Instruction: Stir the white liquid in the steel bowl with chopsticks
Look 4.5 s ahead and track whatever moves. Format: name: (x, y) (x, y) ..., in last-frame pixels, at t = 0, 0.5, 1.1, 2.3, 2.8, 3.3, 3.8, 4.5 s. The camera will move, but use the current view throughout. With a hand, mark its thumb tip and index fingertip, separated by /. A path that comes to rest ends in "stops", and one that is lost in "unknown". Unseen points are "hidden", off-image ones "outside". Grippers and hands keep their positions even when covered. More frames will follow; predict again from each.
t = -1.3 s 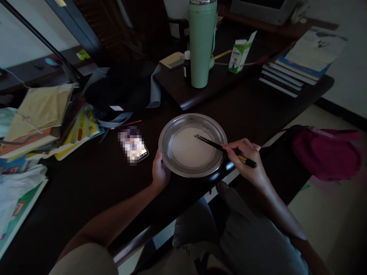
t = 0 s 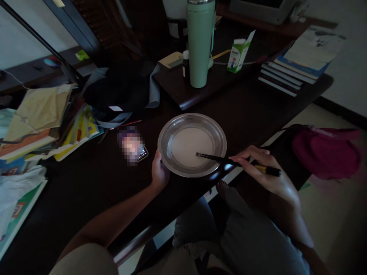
pair of black chopsticks with gold bands: (237, 163) (219, 151) (229, 163) (215, 155) (238, 156) (216, 155) (240, 157) (223, 150)
right hand: (236, 158)/(231, 162) (219, 148)/(216, 152) (228, 158)/(225, 164) (215, 152)/(212, 156) (236, 151)/(232, 155) (215, 152)/(212, 156) (238, 151)/(234, 156) (224, 147)/(220, 150)

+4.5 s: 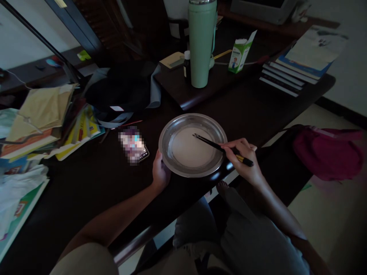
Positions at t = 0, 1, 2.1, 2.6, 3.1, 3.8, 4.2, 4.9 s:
pair of black chopsticks with gold bands: (223, 149) (222, 149) (229, 150) (225, 161) (226, 148) (222, 157) (230, 150) (218, 153)
right hand: (224, 146)/(220, 150) (223, 147)/(220, 151) (230, 146)/(226, 151) (225, 156)/(221, 162) (227, 146)/(223, 150) (221, 154)/(218, 158) (229, 145)/(226, 151) (218, 150)/(215, 155)

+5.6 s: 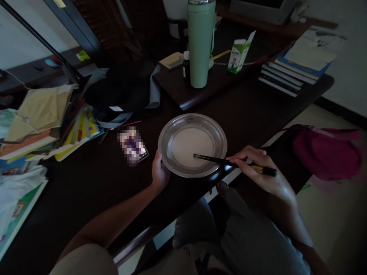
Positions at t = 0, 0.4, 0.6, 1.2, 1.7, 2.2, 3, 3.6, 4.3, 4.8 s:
pair of black chopsticks with gold bands: (235, 163) (216, 154) (227, 151) (219, 161) (234, 155) (215, 159) (231, 163) (234, 153) (215, 153) (238, 161)
right hand: (233, 158)/(229, 164) (217, 152)/(213, 155) (227, 147)/(223, 152) (219, 156)/(215, 162) (233, 151)/(229, 155) (213, 156)/(211, 160) (231, 158)/(227, 163) (234, 149)/(231, 154) (216, 151)/(213, 154) (237, 155)/(232, 160)

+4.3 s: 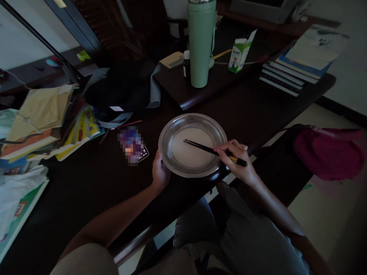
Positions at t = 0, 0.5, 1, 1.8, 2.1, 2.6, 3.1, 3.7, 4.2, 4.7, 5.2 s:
pair of black chopsticks with gold bands: (215, 152) (237, 160) (214, 153) (222, 159) (217, 151) (235, 160) (217, 152) (231, 161) (220, 149) (229, 160) (220, 149)
right hand: (215, 150)/(212, 153) (236, 154)/(231, 159) (214, 150)/(212, 154) (222, 155)/(218, 160) (217, 148)/(214, 152) (234, 155)/(230, 160) (217, 149)/(214, 153) (231, 156)/(227, 160) (219, 145)/(217, 151) (228, 156)/(226, 162) (220, 147)/(217, 152)

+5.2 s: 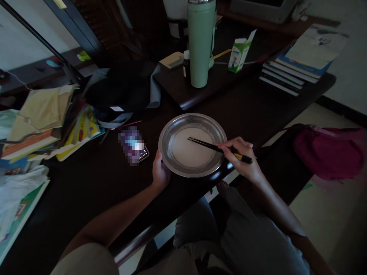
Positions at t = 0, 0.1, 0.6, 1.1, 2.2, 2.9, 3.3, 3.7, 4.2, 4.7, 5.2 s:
pair of black chopsticks with gold bands: (220, 149) (225, 149) (225, 158) (228, 149) (235, 153) (222, 148) (232, 160) (222, 149) (230, 160) (222, 149) (226, 161)
right hand: (220, 146)/(217, 151) (226, 145)/(222, 151) (224, 153)/(221, 159) (227, 145)/(224, 150) (234, 148)/(231, 153) (223, 144)/(220, 150) (230, 154)/(227, 161) (219, 146)/(216, 151) (228, 155)/(226, 162) (222, 146)/(219, 150) (224, 155)/(222, 162)

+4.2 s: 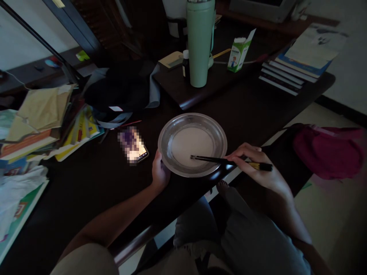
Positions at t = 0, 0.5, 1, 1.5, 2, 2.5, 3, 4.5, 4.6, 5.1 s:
pair of black chopsticks with gold bands: (231, 161) (223, 149) (228, 162) (224, 149) (228, 161) (229, 150) (233, 162) (227, 150) (235, 152) (217, 157)
right hand: (229, 156)/(227, 162) (223, 147)/(220, 151) (226, 156)/(224, 163) (224, 146)/(221, 151) (227, 156)/(225, 162) (228, 146)/(226, 151) (231, 156)/(229, 163) (228, 146)/(224, 151) (236, 146)/(231, 151) (218, 154)/(214, 158)

